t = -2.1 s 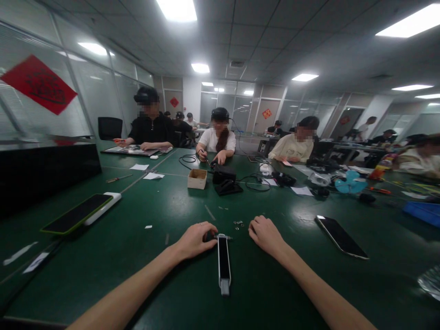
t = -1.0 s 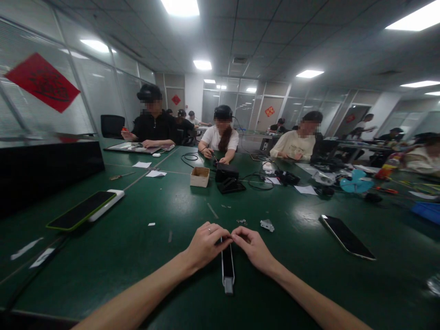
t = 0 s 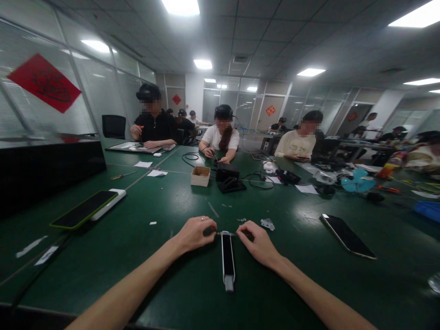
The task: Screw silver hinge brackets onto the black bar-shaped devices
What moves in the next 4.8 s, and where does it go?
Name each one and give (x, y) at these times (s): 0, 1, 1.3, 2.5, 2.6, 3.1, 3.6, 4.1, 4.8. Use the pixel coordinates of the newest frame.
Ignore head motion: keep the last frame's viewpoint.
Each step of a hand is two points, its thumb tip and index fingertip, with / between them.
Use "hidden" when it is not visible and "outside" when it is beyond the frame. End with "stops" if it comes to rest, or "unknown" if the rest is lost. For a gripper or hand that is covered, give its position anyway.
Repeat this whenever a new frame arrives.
left hand: (214, 234)/(217, 231) (216, 236)/(218, 235) (218, 235)/(220, 235) (220, 237)/(222, 232) (219, 238)/(221, 232) (219, 237)/(221, 231) (222, 239)/(223, 226) (229, 239)/(229, 239) (213, 235)/(214, 233)
right hand: (238, 232)/(237, 234) (238, 236)/(236, 237) (237, 235)/(236, 238) (246, 226)/(242, 224) (245, 227)/(241, 226) (248, 222)/(247, 226) (242, 227)/(239, 232) (233, 237)/(230, 242) (239, 234)/(237, 236)

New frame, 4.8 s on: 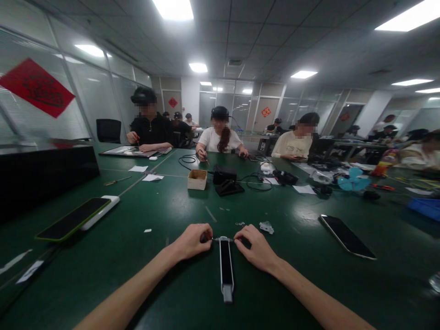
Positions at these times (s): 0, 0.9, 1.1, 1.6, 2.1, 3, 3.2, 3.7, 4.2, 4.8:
silver hinge bracket: (264, 225) (264, 225) (264, 225) (265, 225) (250, 226) (204, 230) (207, 237) (211, 245) stops
left hand: (210, 242)/(211, 240) (217, 243)/(217, 241) (216, 244)/(219, 239) (217, 245)/(218, 236) (219, 248)/(219, 233) (203, 229)/(208, 223) (207, 238)/(211, 234) (212, 237)/(214, 237) (213, 235)/(214, 239) (213, 235)/(210, 235)
right hand: (237, 240)/(235, 242) (237, 239)/(235, 240) (260, 219)/(256, 218) (268, 222)/(266, 222) (253, 223)/(250, 223) (236, 240)/(233, 238) (235, 242)/(232, 243) (234, 242)/(232, 245) (235, 245)/(234, 249) (234, 245)/(234, 248)

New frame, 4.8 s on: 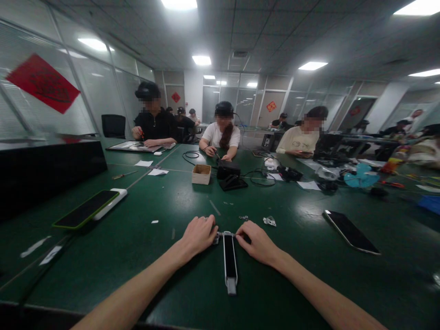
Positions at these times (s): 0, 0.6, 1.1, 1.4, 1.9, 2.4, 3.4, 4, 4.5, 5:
silver hinge bracket: (269, 221) (271, 219) (267, 224) (250, 237) (243, 239) stops
left hand: (217, 227)/(214, 227) (216, 237)/(217, 236) stops
right hand: (238, 237)/(237, 239) (264, 218)/(273, 218) (264, 226)/(265, 221) (251, 246)/(243, 231) (245, 247)/(236, 230) (245, 248)/(235, 231) (245, 219)/(242, 216) (246, 219)/(244, 219) (243, 221)/(239, 217) (246, 226)/(242, 225)

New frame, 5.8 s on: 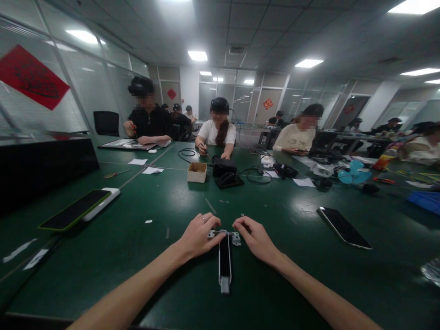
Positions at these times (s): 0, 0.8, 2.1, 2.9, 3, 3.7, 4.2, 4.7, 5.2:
left hand: (223, 234)/(220, 229) (225, 234)/(227, 232) (214, 234)/(216, 234) stops
right hand: (236, 223)/(234, 229) (228, 231)/(227, 234) (234, 235)/(234, 237) (249, 222)/(247, 218) (247, 222)/(243, 218) (243, 224)/(242, 225) (235, 232)/(233, 232) (237, 236)/(232, 232) (237, 237)/(232, 232)

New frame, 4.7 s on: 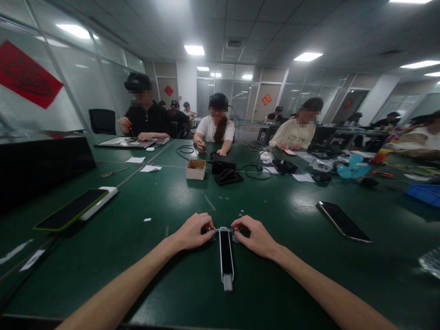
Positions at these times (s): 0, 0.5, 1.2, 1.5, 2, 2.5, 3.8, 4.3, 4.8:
right hand: (237, 232)/(232, 228) (236, 233)/(232, 229) (234, 233)/(231, 228) (235, 231)/(232, 226) (242, 216)/(239, 215) (238, 228)/(236, 228) stops

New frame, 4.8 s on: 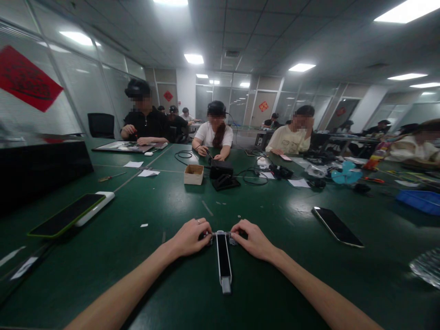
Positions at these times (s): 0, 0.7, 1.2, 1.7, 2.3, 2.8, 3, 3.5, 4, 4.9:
left hand: (210, 236)/(210, 236) (210, 236)/(211, 236) (210, 236)/(211, 236) (206, 234)/(208, 233) (220, 241)/(222, 235) (221, 239)/(223, 238) (220, 240)/(223, 238) (209, 231)/(211, 230) (208, 234)/(207, 234) (210, 237)/(210, 236)
right hand: (233, 234)/(232, 235) (235, 226)/(232, 232) (237, 223)/(233, 228) (242, 222)/(238, 220) (226, 238)/(225, 234) (224, 240)/(225, 237) (225, 241)/(224, 236) (229, 235)/(228, 234) (234, 232)/(231, 231) (232, 234)/(229, 232)

